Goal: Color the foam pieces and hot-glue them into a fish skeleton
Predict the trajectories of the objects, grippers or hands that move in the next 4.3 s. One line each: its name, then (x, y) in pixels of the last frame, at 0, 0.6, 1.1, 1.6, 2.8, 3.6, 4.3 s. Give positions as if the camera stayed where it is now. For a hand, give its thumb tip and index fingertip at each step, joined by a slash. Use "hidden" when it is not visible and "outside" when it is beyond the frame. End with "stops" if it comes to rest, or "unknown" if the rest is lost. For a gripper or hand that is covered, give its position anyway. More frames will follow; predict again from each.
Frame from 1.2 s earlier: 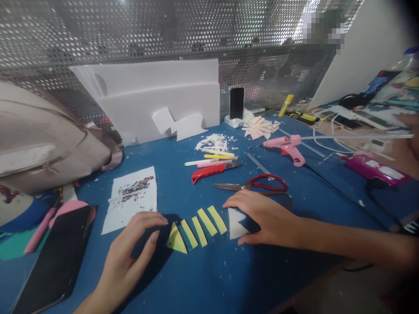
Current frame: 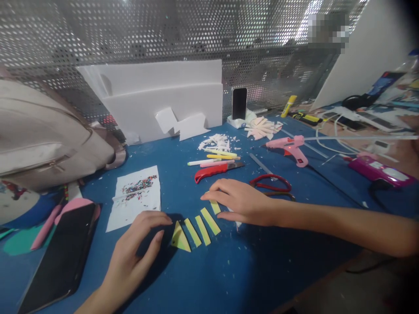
foam strip: (215, 207) (219, 210) (228, 230) (224, 216) (225, 223) stops
foam strip: (210, 221) (210, 221) (210, 221) (210, 221) (220, 230) (213, 222) (213, 223)
foam strip: (203, 230) (203, 230) (203, 230) (203, 230) (203, 230) (203, 230) (201, 216)
right hand: (219, 214)/(202, 199) (224, 214)/(206, 203) (238, 249)/(217, 218) (233, 233)/(213, 202) (221, 234)/(202, 224) (219, 244)/(200, 205) (205, 231)/(186, 207)

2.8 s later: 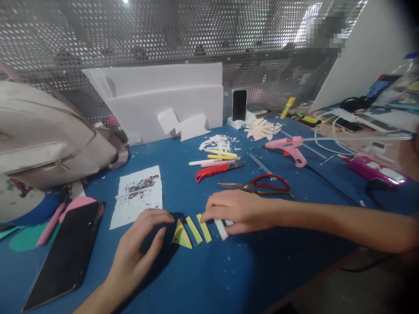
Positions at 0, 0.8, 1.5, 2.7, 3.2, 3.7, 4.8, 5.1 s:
foam strip: (221, 228) (214, 220) (209, 229) stops
foam strip: (204, 229) (204, 229) (202, 214) (205, 222) (203, 231) stops
foam strip: (194, 230) (194, 230) (194, 230) (194, 230) (197, 228) (193, 225) (193, 214) (197, 208)
right hand: (222, 231)/(203, 221) (220, 240)/(201, 203) (206, 228)/(188, 205) (206, 243)/(190, 208) (198, 245)/(182, 218) (192, 226)/(183, 224) (190, 221)/(188, 208) (196, 212)/(195, 206)

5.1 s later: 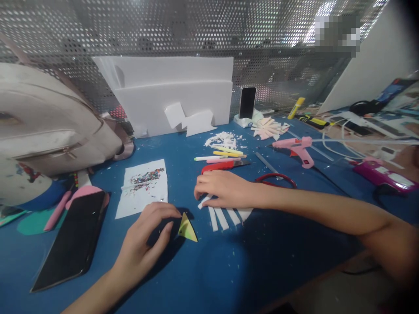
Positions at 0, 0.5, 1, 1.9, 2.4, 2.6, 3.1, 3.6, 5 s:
foam fish tail: (244, 214) (244, 214) hidden hidden hidden hidden hidden hidden (241, 205)
foam strip: (204, 202) (198, 222) (201, 223) (202, 224) (204, 219) stops
triangular foam fish head: (187, 229) (187, 229) (187, 229) (187, 229) (187, 229) (187, 229) (189, 226) (181, 204) (195, 226)
left hand: (170, 224)/(180, 219) (169, 224)/(180, 219) (170, 223)/(179, 219) (169, 223)/(179, 220) (168, 224)/(180, 219) (163, 221)/(175, 218) (164, 221)/(176, 217) (169, 215)/(170, 205) (175, 242)/(190, 231)
right hand: (203, 206)/(201, 201) (199, 221)/(199, 218) (252, 208)/(239, 215) (198, 248)/(198, 212) (209, 236)/(198, 210) (196, 245)/(183, 208) (196, 246)/(188, 215) (190, 205)/(177, 195) (233, 200)/(223, 196)

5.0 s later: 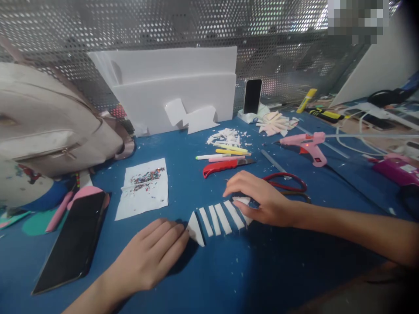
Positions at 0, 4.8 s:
left hand: (173, 248)/(189, 235) (166, 227)/(164, 198)
right hand: (236, 203)/(225, 198) (210, 205)/(213, 206)

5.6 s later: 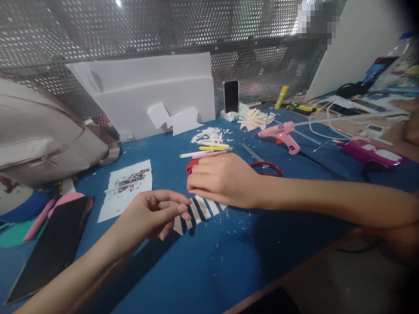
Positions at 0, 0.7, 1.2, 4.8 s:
left hand: (188, 201)/(188, 202) (158, 218)/(161, 216) (157, 224)/(165, 218) (156, 230)/(174, 223)
right hand: (191, 192)/(196, 190) (214, 192)/(211, 193) (220, 184)/(219, 187) (298, 144)/(307, 137)

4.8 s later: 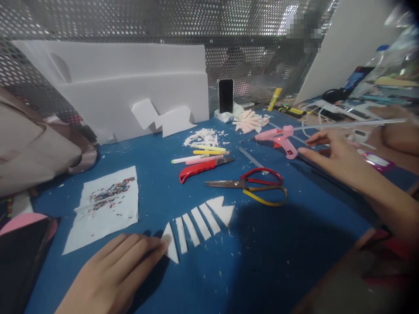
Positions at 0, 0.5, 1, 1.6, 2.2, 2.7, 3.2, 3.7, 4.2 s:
pink hot glue gun: (279, 138) (280, 137) (292, 124) (245, 163) (199, 203) (186, 216) (185, 216) (187, 215) (187, 214)
right hand: (299, 150)/(307, 143) (276, 147)/(274, 147) (285, 132)/(284, 136) (244, 177)/(258, 180) (204, 221)/(215, 221) (198, 233)/(179, 240) (198, 236)/(174, 242) (198, 237)/(178, 238) (199, 235)/(181, 239)

